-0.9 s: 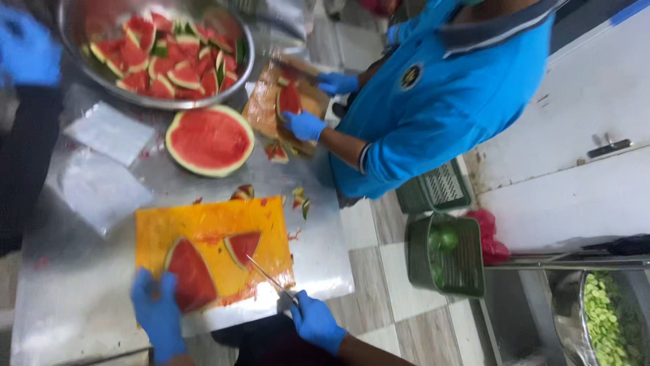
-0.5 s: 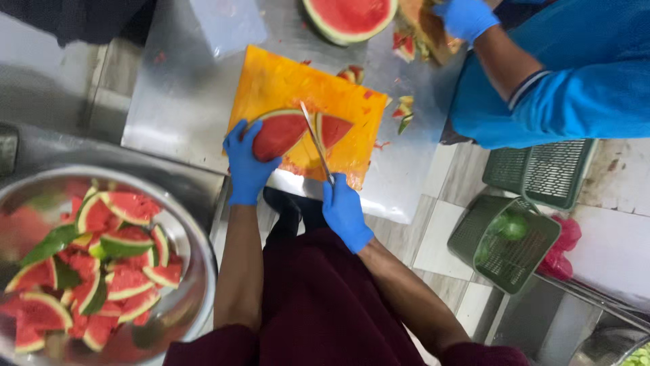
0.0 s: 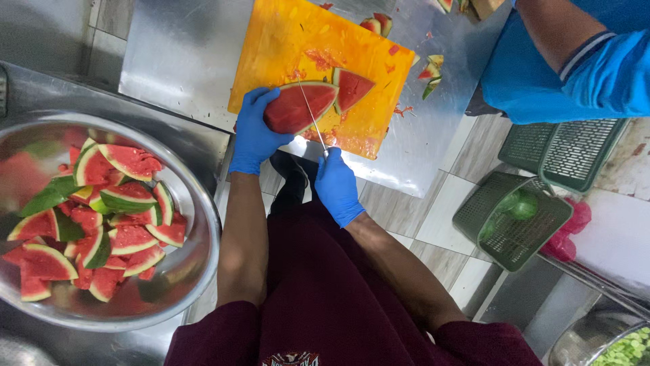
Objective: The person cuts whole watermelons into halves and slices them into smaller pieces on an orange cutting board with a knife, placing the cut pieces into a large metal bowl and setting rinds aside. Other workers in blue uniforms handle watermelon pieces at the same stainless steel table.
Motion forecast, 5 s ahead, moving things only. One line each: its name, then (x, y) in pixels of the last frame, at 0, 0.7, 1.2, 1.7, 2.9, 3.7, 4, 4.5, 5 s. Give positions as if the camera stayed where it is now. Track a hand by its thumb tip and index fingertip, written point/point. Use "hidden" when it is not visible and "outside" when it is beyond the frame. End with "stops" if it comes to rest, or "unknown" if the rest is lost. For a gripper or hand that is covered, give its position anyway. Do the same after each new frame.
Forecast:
kitchen knife: (315, 124) (305, 115) (383, 171) (327, 124) (382, 132) (376, 98) (364, 109) (331, 124) (348, 119)
large watermelon chunk: (295, 108) (284, 114) (240, 67) stops
triangular watermelon wedge: hidden (322, 102) (326, 98) (323, 100) (316, 84) (316, 84) (316, 84) (310, 102) (216, 140)
thin watermelon slice: hidden hidden hidden hidden (317, 54) (146, 148) hidden hidden hidden
left hand: (292, 137)/(278, 92) (287, 138)/(267, 98) (328, 121)/(316, 81) (319, 104)/(311, 87) (316, 49)/(313, 28) (167, 138)/(144, 125) (278, 128)/(257, 101) (317, 123)/(306, 73) (254, 155)/(191, 112)
right hand: (318, 153)/(326, 148) (323, 160)/(332, 154) (373, 182)/(379, 178) (335, 166)/(343, 159) (377, 166)/(381, 163) (373, 137)/(377, 141) (356, 139)/(360, 135) (333, 163)/(341, 158) (339, 160)/(342, 155)

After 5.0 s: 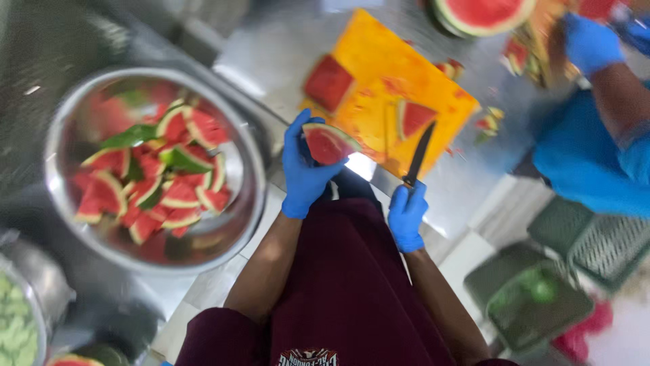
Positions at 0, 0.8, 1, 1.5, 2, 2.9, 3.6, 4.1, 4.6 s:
kitchen knife: (418, 158) (369, 161) (367, 163) (364, 164) (369, 168) (422, 217) (430, 172) (397, 112) (458, 198)
triangular watermelon wedge: (328, 143) (366, 145) (367, 146) (368, 148) (363, 146) (383, 135) (248, 149) (185, 217) hidden
left hand: (348, 163)/(316, 118) (368, 163)/(362, 118) (366, 157)/(358, 126) (364, 157)/(359, 131) (369, 161)/(363, 125) (380, 153)/(384, 115) (252, 163)/(243, 150) (174, 224)/(173, 210) (416, 167)/(406, 119)
right hand: (400, 189)/(402, 185) (362, 191)/(372, 186) (357, 195)/(368, 190) (358, 193)/(367, 190) (372, 211)/(383, 201) (415, 248)/(422, 250) (414, 195)/(417, 198) (391, 158)/(395, 161) (434, 210)/(430, 212)

